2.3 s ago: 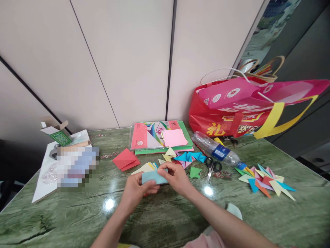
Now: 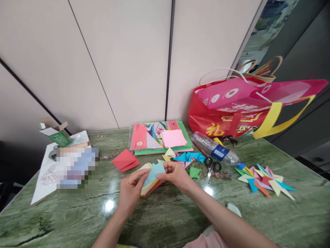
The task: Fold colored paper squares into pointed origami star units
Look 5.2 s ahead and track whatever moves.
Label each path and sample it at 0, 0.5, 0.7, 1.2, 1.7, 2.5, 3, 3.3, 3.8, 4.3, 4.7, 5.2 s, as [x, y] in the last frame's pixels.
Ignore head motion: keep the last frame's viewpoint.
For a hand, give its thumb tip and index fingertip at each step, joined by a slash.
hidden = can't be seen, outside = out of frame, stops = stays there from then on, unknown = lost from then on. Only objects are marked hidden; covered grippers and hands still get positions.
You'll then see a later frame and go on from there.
light blue paper square: [155, 174] [156, 176] [158, 177] [152, 172] [150, 174] [153, 169] [155, 168] [154, 169] [151, 167] [149, 167] [151, 167] [155, 170]
left hand: [148, 174]/[151, 171] [150, 176]/[153, 173] [151, 177]/[155, 174] [145, 173]/[147, 170] [153, 177]/[146, 161] [144, 174]/[137, 166] [145, 168]/[146, 176] [143, 167]/[148, 173] [145, 168]/[151, 170] [149, 173]/[150, 169] [150, 174]/[151, 171] [154, 180]/[155, 170]
right hand: [157, 179]/[159, 173] [155, 185]/[156, 176] [158, 183]/[157, 174] [165, 168]/[167, 162] [158, 175]/[155, 171] [160, 174]/[157, 168] [160, 173]/[158, 164] [159, 172]/[158, 166] [162, 169]/[156, 167] [159, 177]/[148, 172] [154, 182]/[153, 182] [157, 174]/[158, 175]

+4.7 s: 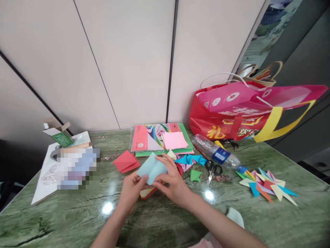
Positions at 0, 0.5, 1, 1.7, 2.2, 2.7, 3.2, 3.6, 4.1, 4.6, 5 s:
light blue paper square: [152, 169] [156, 171] [158, 172] [158, 173] [158, 173] [157, 172] [157, 172] [156, 174] [157, 172] stops
left hand: [152, 175]/[153, 173] [156, 181]/[157, 171] [155, 179]/[156, 173] [155, 179]/[155, 176] [155, 180]/[154, 178] [154, 178]/[154, 178] [154, 179]/[154, 179] [156, 183]/[158, 176] [157, 181]/[158, 177] stops
right hand: [155, 183]/[155, 184] [158, 175]/[159, 177] [157, 179]/[160, 175] [156, 179]/[160, 177] [157, 177]/[159, 178] [157, 180]/[158, 176] [157, 180]/[158, 176] [156, 184]/[157, 179] [158, 181]/[158, 180] [157, 182]/[158, 175] [161, 182]/[161, 172]

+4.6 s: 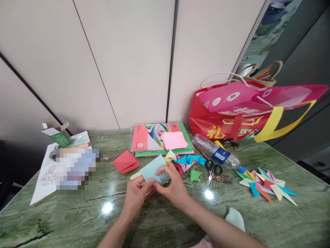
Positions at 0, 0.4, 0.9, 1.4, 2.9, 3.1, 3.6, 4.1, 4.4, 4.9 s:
light blue paper square: [155, 170] [155, 170] [150, 167] [149, 168] [154, 189] [153, 190] [153, 191] [155, 193] stops
left hand: [156, 180]/[158, 175] [157, 180]/[158, 174] [150, 175]/[151, 169] [148, 174]/[149, 169] [152, 178]/[154, 178] [154, 179]/[155, 179] [154, 180]/[154, 175] [157, 183]/[154, 174] stops
right hand: [157, 183]/[158, 176] [160, 182]/[161, 172] [159, 180]/[160, 165] [163, 175]/[162, 159] [156, 178]/[152, 175] [155, 181]/[156, 179] [156, 185]/[158, 178] [156, 188]/[159, 180] stops

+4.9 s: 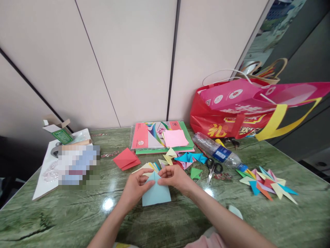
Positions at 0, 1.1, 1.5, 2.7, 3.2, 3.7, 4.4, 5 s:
light blue paper square: [156, 189] [155, 191] [156, 194] [156, 198] [152, 192] [146, 183] [152, 182] [152, 176]
left hand: [158, 182]/[154, 173] [158, 183]/[154, 174] [159, 187]/[156, 174] [157, 179]/[155, 185] [151, 174]/[148, 180] [142, 167]/[141, 171] [152, 174]/[155, 176] [149, 172]/[149, 169]
right hand: [156, 185]/[158, 177] [155, 186]/[157, 180] [154, 180]/[156, 181] [156, 181]/[157, 186] [160, 180]/[158, 184] [159, 173]/[158, 173] [160, 176]/[155, 175] [165, 162]/[160, 164]

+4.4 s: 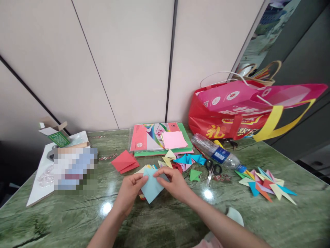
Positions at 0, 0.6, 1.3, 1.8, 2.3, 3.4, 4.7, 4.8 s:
light blue paper square: [151, 185] [151, 179] [157, 183] [156, 177] [153, 171] [154, 167] [157, 167] [157, 167]
left hand: [151, 177]/[154, 179] [148, 175]/[148, 172] [152, 178]/[151, 175] [153, 181]/[150, 167] [150, 180]/[151, 173] [151, 181]/[153, 177] [152, 180]/[151, 172] [152, 179]/[152, 172]
right hand: [159, 179]/[154, 178] [164, 164]/[159, 166] [159, 175]/[158, 175] [160, 178]/[155, 179] [155, 181]/[153, 178] [156, 178]/[159, 178] [156, 176]/[160, 176] [157, 175]/[160, 176]

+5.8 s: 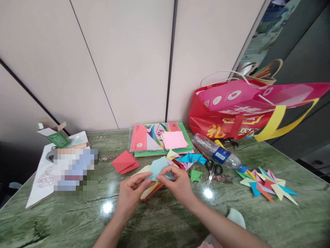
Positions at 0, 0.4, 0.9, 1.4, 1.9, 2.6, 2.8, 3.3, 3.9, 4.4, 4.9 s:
light blue paper square: [159, 168] [158, 168] [157, 167] [160, 170] [161, 171] [159, 172] [159, 170] [145, 163] [161, 173] [152, 168] [164, 194]
left hand: [152, 180]/[152, 174] [152, 180]/[152, 174] [151, 181]/[151, 175] [155, 182]/[154, 175] [154, 183]/[155, 176] [154, 185]/[152, 176] [154, 186]/[151, 176] [141, 177]/[137, 168] [157, 186]/[155, 179] [146, 179]/[142, 169] [163, 194]/[160, 177]
right hand: [157, 177]/[161, 178] [157, 178]/[160, 175] [156, 178]/[159, 179] [155, 182]/[159, 178] [156, 182]/[161, 178] [158, 184]/[162, 172] [160, 183]/[164, 169] [172, 168]/[176, 158] [161, 184]/[160, 169] [171, 166]/[173, 159] [160, 184]/[156, 176]

